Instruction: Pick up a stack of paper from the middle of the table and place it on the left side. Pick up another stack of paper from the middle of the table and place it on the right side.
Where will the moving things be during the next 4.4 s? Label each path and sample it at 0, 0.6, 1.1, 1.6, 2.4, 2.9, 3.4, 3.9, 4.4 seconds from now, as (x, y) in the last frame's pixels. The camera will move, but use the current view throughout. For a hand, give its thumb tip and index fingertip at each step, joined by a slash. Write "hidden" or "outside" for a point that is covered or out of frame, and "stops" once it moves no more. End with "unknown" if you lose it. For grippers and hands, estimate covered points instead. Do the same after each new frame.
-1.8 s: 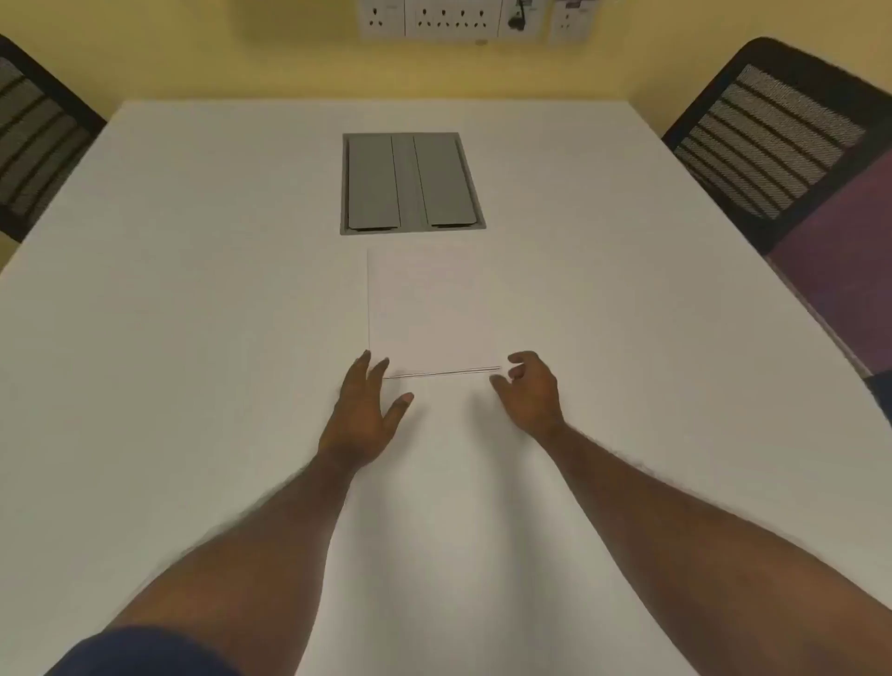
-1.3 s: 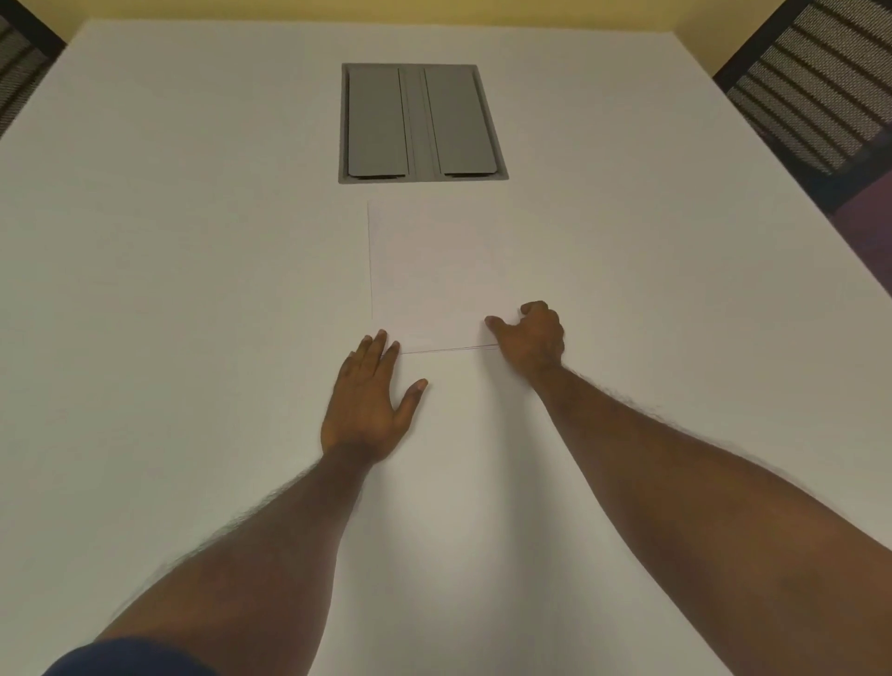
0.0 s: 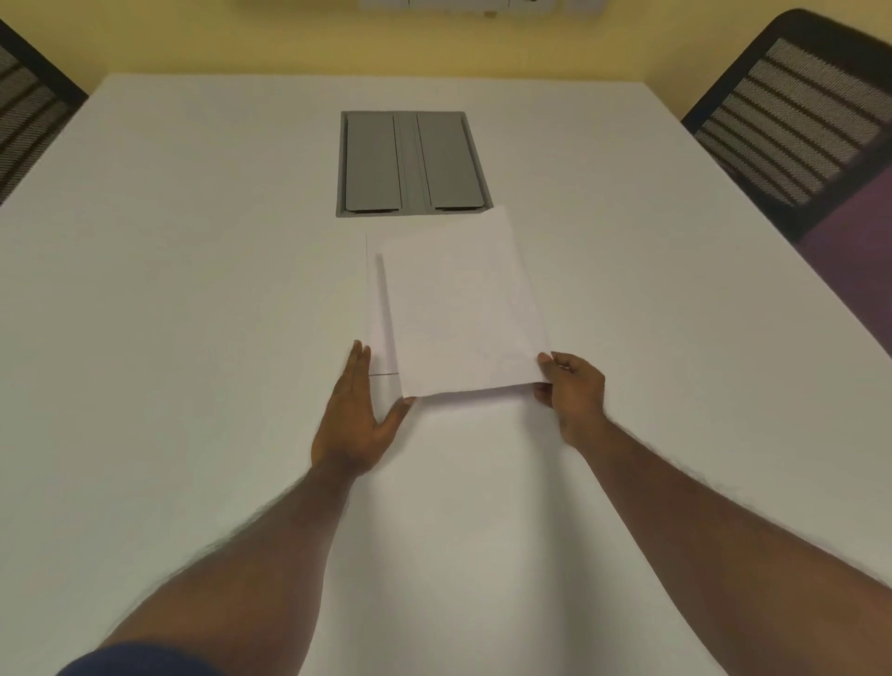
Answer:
white paper sheet: (461, 307) (455, 362) (324, 497) (235, 587) (88, 511) (91, 481) (118, 446) (121, 440) (121, 440)
left hand: (407, 395)/(361, 349) (361, 446)/(356, 419) (175, 646)/(184, 571) outside outside outside (4, 462)/(10, 421) outside/(1, 413) (210, 379)/(220, 382)
right hand: (541, 357)/(541, 361) (563, 439)/(562, 435) (483, 635)/(484, 609) (479, 518)/(475, 507) (253, 513)/(258, 514) (205, 501)/(215, 508) (216, 472)/(245, 454) (256, 446)/(263, 443) (407, 380)/(405, 386)

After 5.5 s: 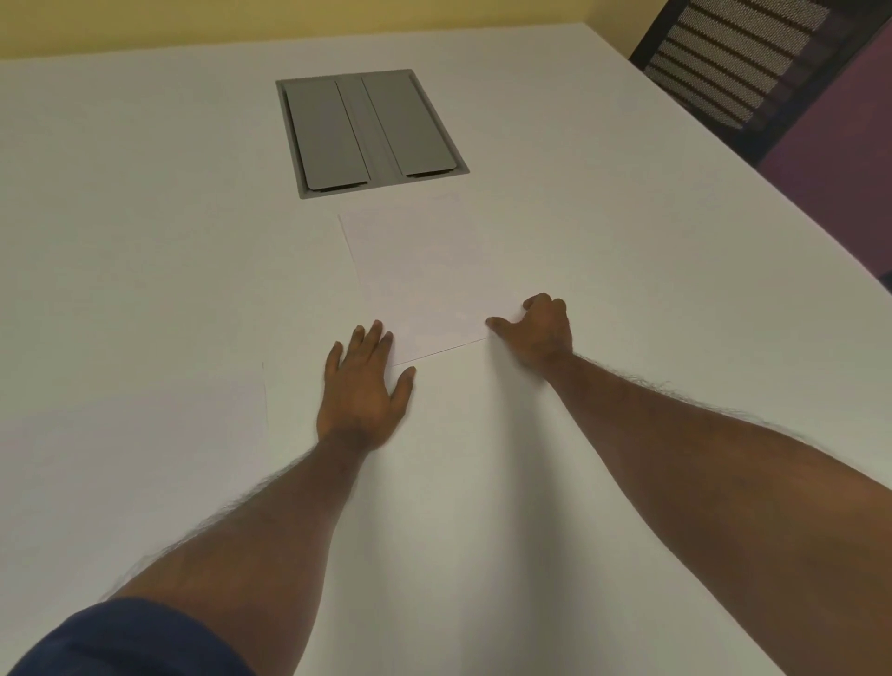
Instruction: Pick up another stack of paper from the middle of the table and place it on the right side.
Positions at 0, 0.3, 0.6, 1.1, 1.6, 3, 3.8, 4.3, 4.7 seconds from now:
white paper sheet: (428, 273) (428, 273) (456, 264) (523, 240) (616, 300) (838, 366) (812, 425) stops
left hand: (406, 368)/(385, 334) (406, 368)/(387, 334) (406, 367)/(385, 332) (414, 390)/(377, 342) (450, 304)/(399, 301) (754, 452)/(705, 427) (768, 503)/(724, 461) (769, 502)/(728, 468) (643, 489)/(631, 479)
right hand: (490, 319)/(526, 309) (507, 320)/(523, 316) (538, 298)/(547, 297) (626, 299)/(632, 298) (804, 383)/(798, 376) outside outside outside (878, 389)/(885, 406)

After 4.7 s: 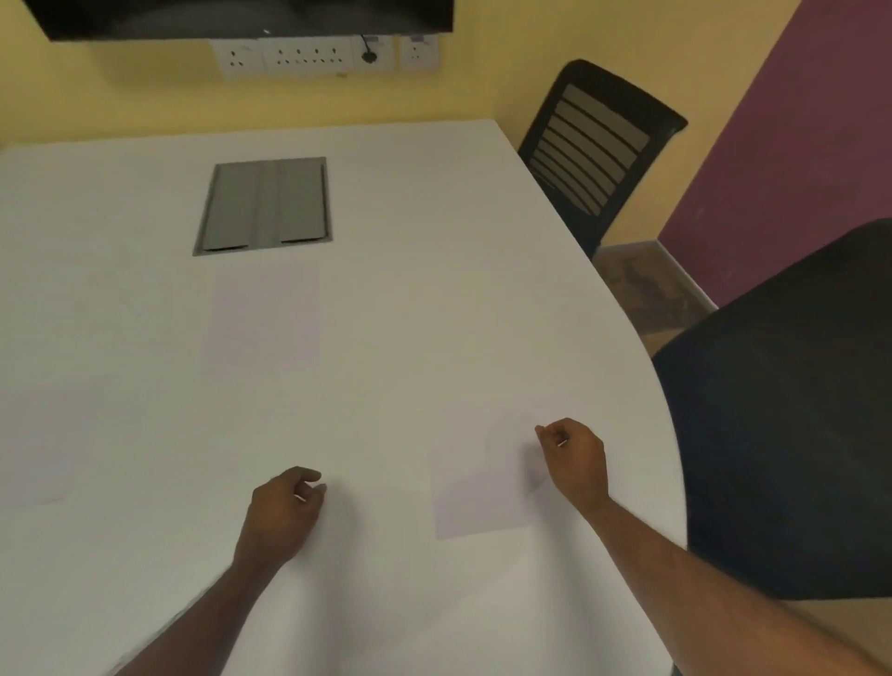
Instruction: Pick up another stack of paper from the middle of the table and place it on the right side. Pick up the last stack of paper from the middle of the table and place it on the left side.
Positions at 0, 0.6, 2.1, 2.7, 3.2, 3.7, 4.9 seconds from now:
white paper sheet: (265, 318) (265, 318) (279, 316) (299, 299) (274, 300) (213, 343) outside
left hand: (320, 488)/(320, 480) (184, 418)/(187, 411) (210, 377)/(201, 357) (208, 371)/(189, 347) (182, 351)/(188, 355) (82, 416)/(76, 392) outside
right hand: (542, 430)/(546, 444) (350, 383)/(355, 396) (308, 332)/(316, 336) (329, 319)/(337, 313) (298, 336)/(303, 331) (179, 432)/(201, 412) outside

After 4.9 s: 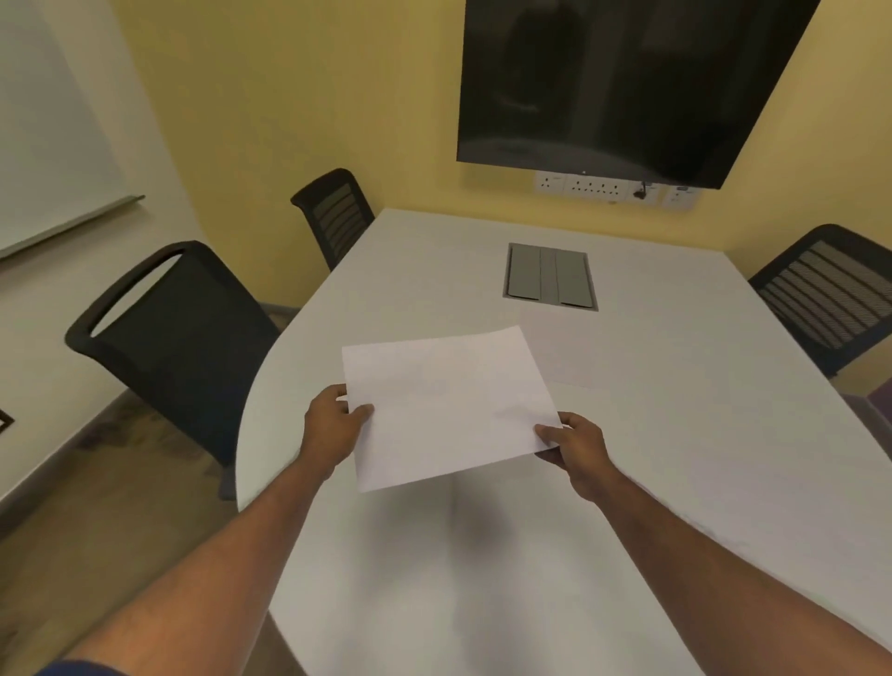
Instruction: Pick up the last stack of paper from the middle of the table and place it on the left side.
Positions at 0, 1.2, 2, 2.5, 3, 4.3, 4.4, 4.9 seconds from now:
white paper sheet: (446, 404) (283, 283) (227, 209) (257, 194) (291, 189) (383, 204) (388, 208) (399, 218)
left hand: (368, 408)/(354, 392) (230, 286)/(240, 265) (210, 222)/(223, 208) (250, 209)/(262, 195) (291, 208)/(301, 196) (377, 215)/(388, 211) (380, 220)/(390, 217) (383, 233)/(394, 230)
right hand: (538, 431)/(540, 421) (358, 324)/(370, 322) (297, 250)/(301, 252) (314, 232)/(319, 238) (329, 232)/(327, 228) (399, 240)/(406, 239) (402, 244)/(409, 242) (408, 255)/(423, 259)

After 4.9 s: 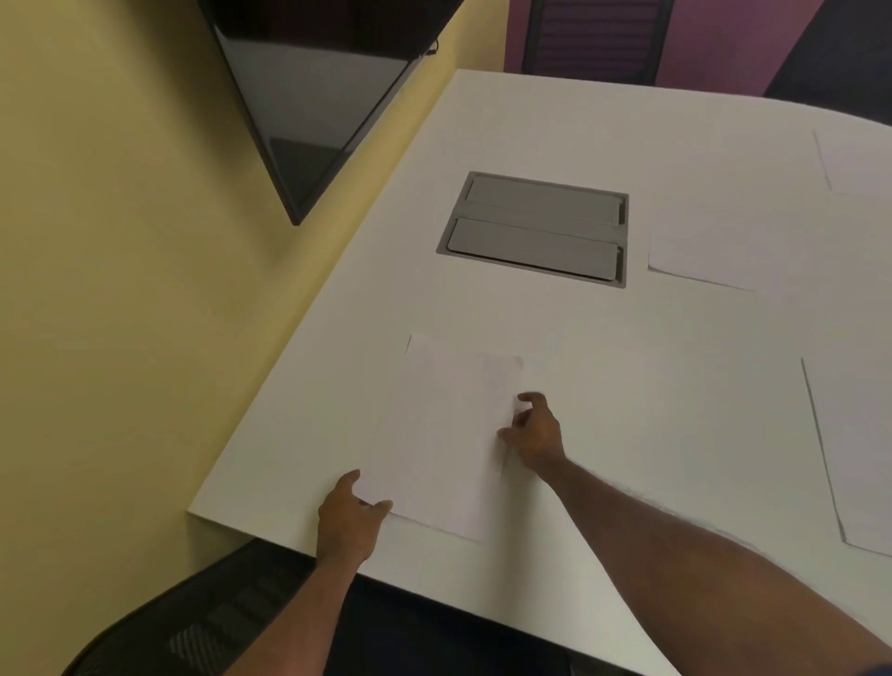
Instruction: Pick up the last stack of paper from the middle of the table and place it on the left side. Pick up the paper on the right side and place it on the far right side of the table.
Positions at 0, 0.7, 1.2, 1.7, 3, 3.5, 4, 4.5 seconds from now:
left hand: (389, 503)/(356, 474) (389, 504)/(349, 471) (424, 471)/(400, 442) (606, 488)/(580, 442) outside outside outside outside
right hand: (504, 436)/(518, 404) (505, 433)/(511, 404) (596, 456)/(598, 445) (824, 554)/(822, 539) unknown

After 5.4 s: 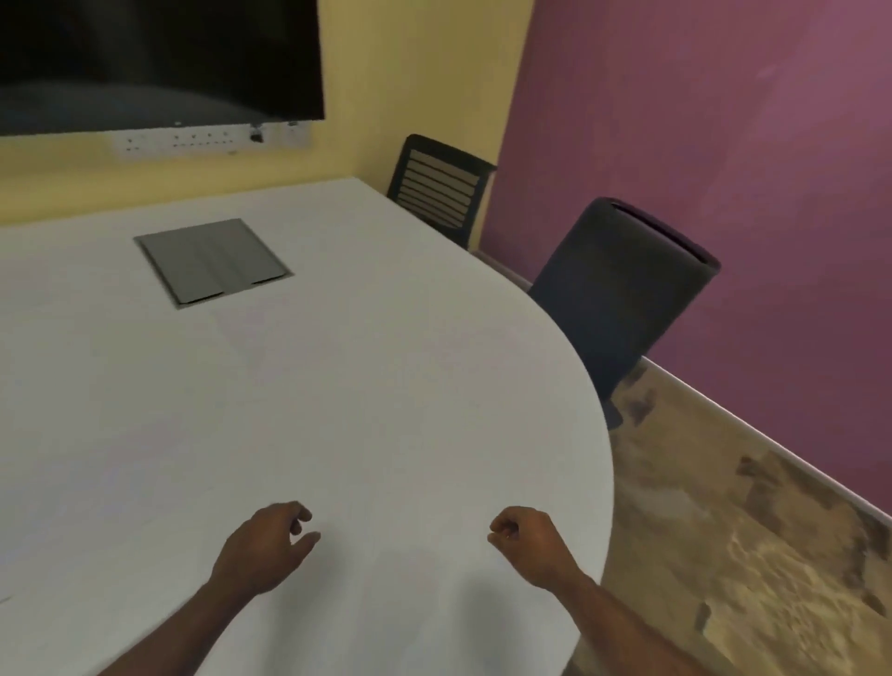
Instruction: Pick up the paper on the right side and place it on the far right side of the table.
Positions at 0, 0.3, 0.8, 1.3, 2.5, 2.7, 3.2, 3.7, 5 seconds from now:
white paper sheet: (272, 328) (272, 328) (272, 328) (272, 328) (274, 340) (275, 340) (288, 319) (351, 276) (567, 230)
left hand: (317, 532)/(310, 519) (330, 490)/(318, 481) (306, 443)/(292, 437) (262, 378)/(248, 386) (273, 364)/(252, 373) (261, 359)/(247, 367) (281, 342)/(269, 342) (373, 309)/(356, 308) (587, 223)/(560, 232)
right hand: (492, 540)/(493, 538) (476, 464)/(478, 468) (415, 404)/(421, 407) (340, 347)/(342, 345) (328, 348)/(338, 341) (328, 347)/(338, 341) (352, 331)/(361, 344) (433, 290)/(430, 296) (668, 232)/(659, 229)

